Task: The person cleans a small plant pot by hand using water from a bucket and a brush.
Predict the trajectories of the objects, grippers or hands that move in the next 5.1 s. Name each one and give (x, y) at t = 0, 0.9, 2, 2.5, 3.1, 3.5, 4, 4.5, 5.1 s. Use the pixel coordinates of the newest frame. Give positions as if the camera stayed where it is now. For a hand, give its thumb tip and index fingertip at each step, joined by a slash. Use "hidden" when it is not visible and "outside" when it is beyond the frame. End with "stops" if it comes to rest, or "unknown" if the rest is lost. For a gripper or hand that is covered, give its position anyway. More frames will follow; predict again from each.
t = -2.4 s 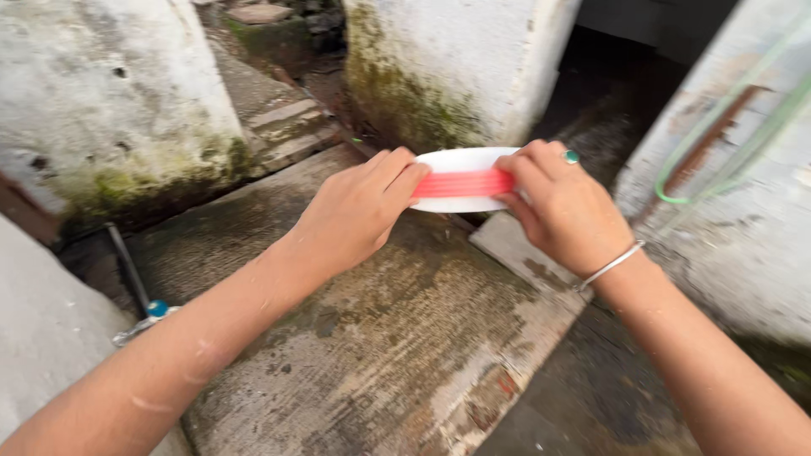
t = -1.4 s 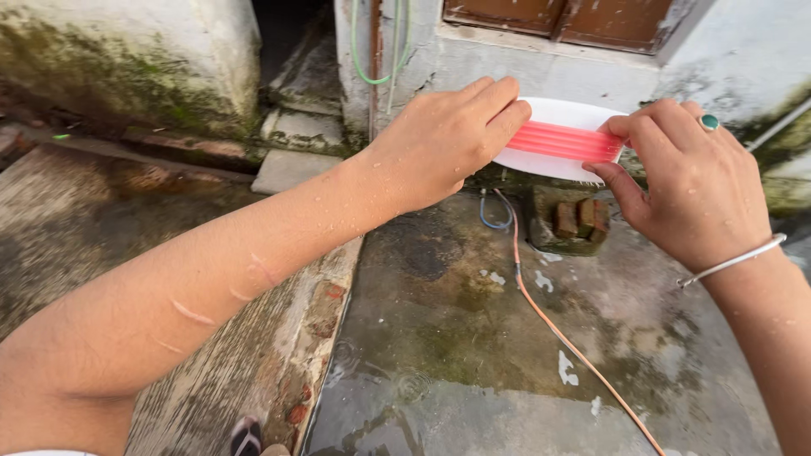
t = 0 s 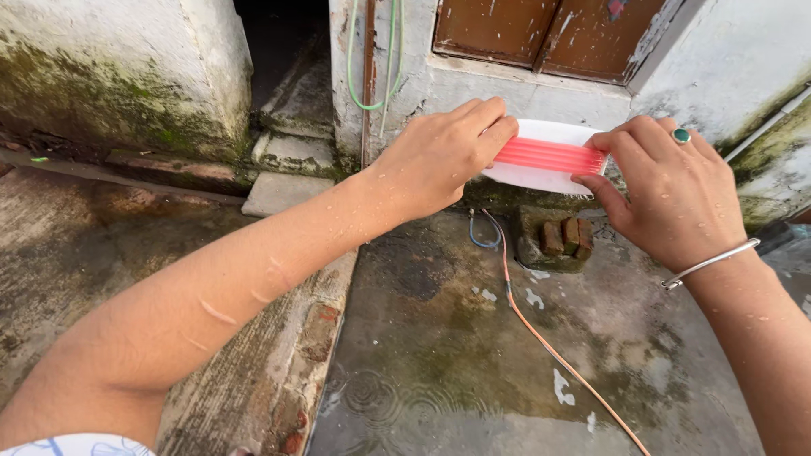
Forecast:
pink and white scrub brush: (542, 156) (663, 176) (714, 207) (688, 230) outside outside outside outside outside
left hand: (465, 152)/(501, 128) (580, 170)/(627, 149) (628, 195)/(678, 179) (612, 214)/(657, 201) (767, 292)/outside outside outside outside outside
right hand: (589, 180)/(605, 151) (697, 205)/(723, 178) (750, 242)/(774, 220) (723, 257)/(743, 236) outside outside outside outside outside

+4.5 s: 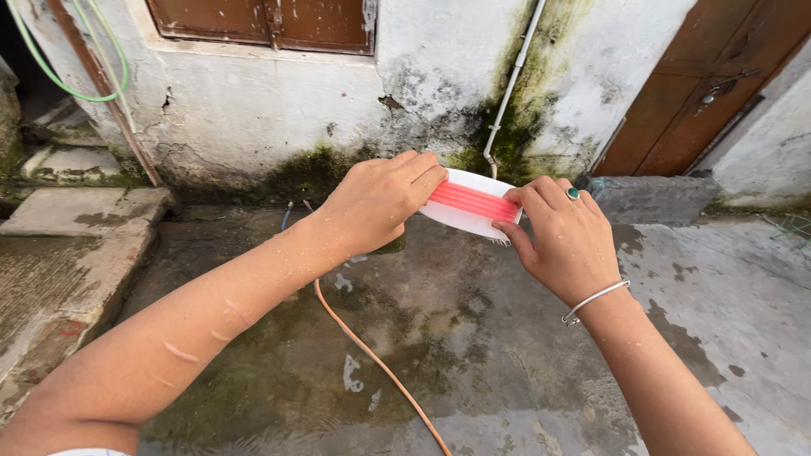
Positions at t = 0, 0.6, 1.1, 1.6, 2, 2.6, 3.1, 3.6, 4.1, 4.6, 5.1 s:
pink and white scrub brush: (469, 204) (658, 221) outside outside outside outside outside outside outside hidden hidden
left hand: (401, 203)/(435, 176) (591, 218)/(633, 193) (747, 247)/(791, 233) outside outside outside outside outside outside unknown
right hand: (500, 228)/(514, 204) (688, 242)/(704, 221) outside outside outside outside outside outside outside unknown

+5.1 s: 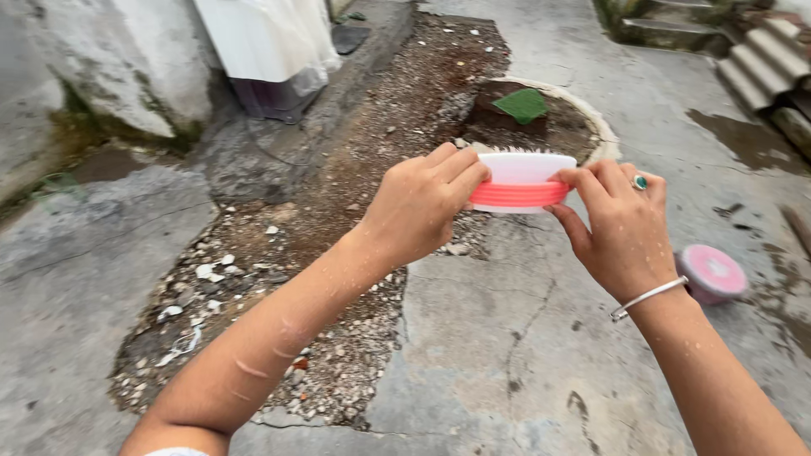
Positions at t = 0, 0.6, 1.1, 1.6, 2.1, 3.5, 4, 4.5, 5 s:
pink and white scrub brush: (518, 184) (785, 183) outside outside outside outside outside outside outside
left hand: (451, 197)/(479, 178) (717, 183)/(760, 169) outside outside outside outside outside outside outside
right hand: (553, 211)/(563, 183) (801, 216)/outside outside outside outside outside outside outside outside

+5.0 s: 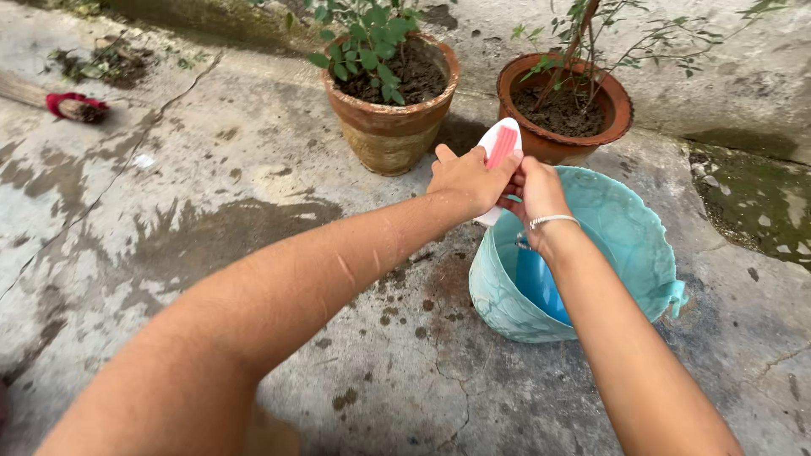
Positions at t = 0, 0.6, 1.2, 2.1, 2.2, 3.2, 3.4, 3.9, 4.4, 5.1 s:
pink and white scrub brush: (499, 165) (429, 218) (418, 205) (543, 159) (563, 164) (756, 290) (706, 331) (673, 373) hidden hidden
blue plastic mug: (541, 281) (545, 271) (536, 250) (537, 278) stops
left hand: (518, 158)/(480, 164) (447, 195)/(434, 202) (418, 181)/(421, 184) (530, 158)/(546, 144) (539, 159)/(559, 143) (698, 332)/(734, 301) (676, 363)/(705, 334) (636, 378)/(664, 344) (631, 353)/(653, 317) (694, 349)/(728, 321)
right hand: (517, 156)/(496, 166) (539, 271)/(570, 238) (531, 275)/(537, 262) (554, 190)/(567, 169) (568, 192)/(582, 172) (737, 322)/(753, 334) (698, 354)/(717, 366) (670, 400)/(684, 409) (741, 430)/(787, 438) (728, 313)/(751, 316)

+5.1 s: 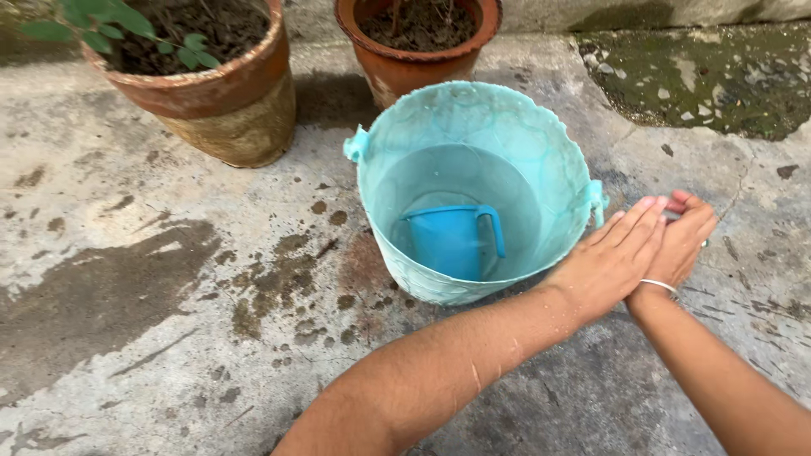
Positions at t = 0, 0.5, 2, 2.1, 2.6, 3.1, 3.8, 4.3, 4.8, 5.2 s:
blue plastic mug: (447, 241) (447, 241) (447, 241) (447, 241) (458, 233) (469, 226) (411, 69) (58, 165) (156, 223) (141, 223)
left hand: (633, 260)/(661, 216) (601, 203)/(656, 146) (209, 175)/(225, 126) (190, 178)/(204, 133) (163, 194)/(194, 162) (178, 203)/(209, 177) (161, 197)/(175, 187) (99, 131)/(136, 168) (154, 219)/(162, 215) (131, 208)/(133, 183)
right hand: (659, 205)/(682, 201) (664, 151)/(675, 132) (346, 105)/(345, 73) (409, 124)/(422, 105) (453, 215)/(459, 191) (446, 196)/(457, 184) (438, 100)/(456, 98) (93, 198)/(94, 182) (124, 266)/(138, 253) (216, 237)/(220, 234)

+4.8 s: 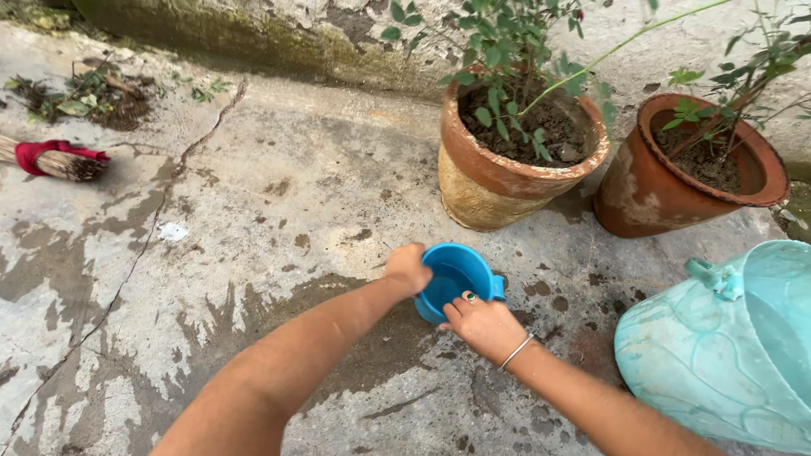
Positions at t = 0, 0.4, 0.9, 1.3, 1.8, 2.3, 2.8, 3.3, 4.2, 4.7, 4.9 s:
left hand: (422, 270)/(423, 266) (444, 267)/(449, 244) (442, 268)/(456, 275) (432, 258)/(437, 262) (480, 126)/(449, 114) (506, 165)/(466, 156) (458, 122)/(444, 113) (474, 245)/(467, 255) (473, 157)/(476, 140) (463, 160)/(461, 123) (438, 166)/(433, 138)
right hand: (443, 326)/(455, 316) (456, 296)/(453, 292) (455, 262)/(453, 271) (503, 224)/(502, 218) (544, 167)/(534, 156) (543, 174)/(530, 156) (534, 177)/(529, 158) (508, 242)/(500, 235) (508, 153)/(499, 165) (481, 165)/(475, 125) (494, 181)/(487, 139)

